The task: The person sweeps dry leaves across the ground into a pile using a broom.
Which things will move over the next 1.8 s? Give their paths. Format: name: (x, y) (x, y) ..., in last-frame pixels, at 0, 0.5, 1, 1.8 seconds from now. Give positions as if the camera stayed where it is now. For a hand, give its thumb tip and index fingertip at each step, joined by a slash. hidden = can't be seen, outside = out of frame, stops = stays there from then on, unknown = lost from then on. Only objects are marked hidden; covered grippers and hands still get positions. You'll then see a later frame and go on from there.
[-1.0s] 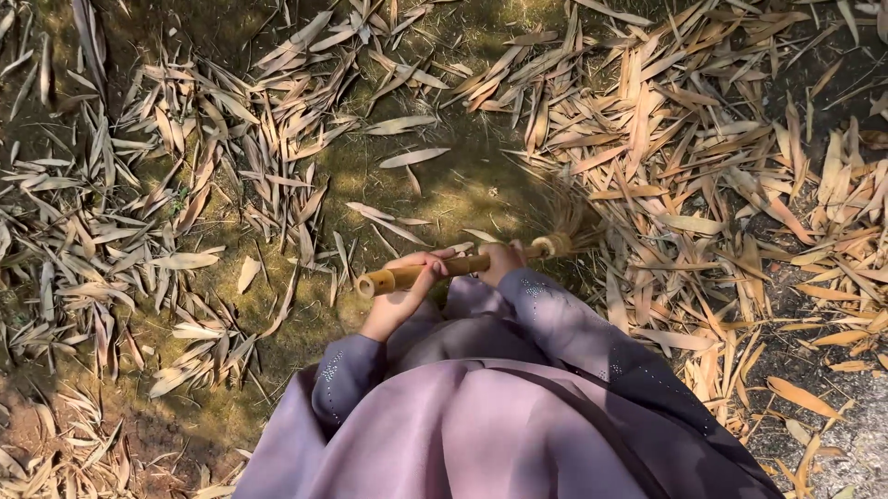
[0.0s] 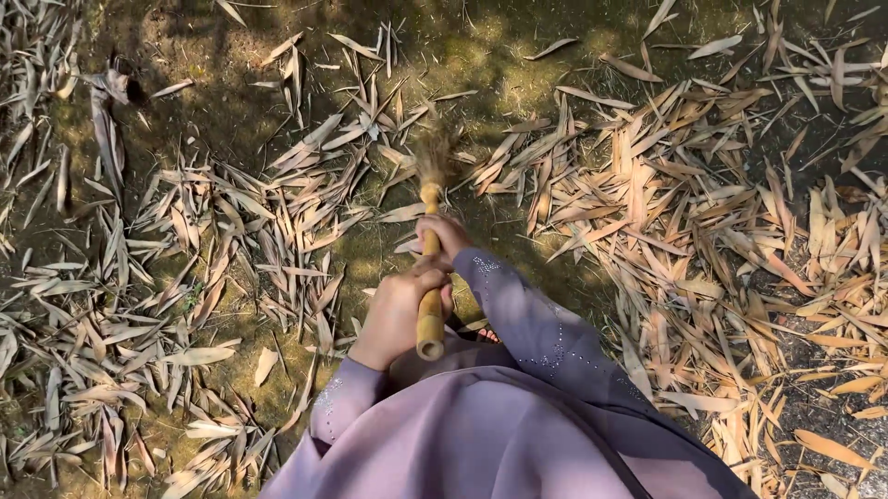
bamboo-handled broom: (431, 238) (519, 259) (486, 191) (547, 79)
left hand: (449, 294)/(445, 287) (448, 243)/(457, 247) (441, 181)/(451, 190) (603, 92)/(582, 92)
right hand: (416, 241)/(423, 239) (505, 274)/(505, 268) (485, 214)/(496, 206) (514, 123)/(520, 103)

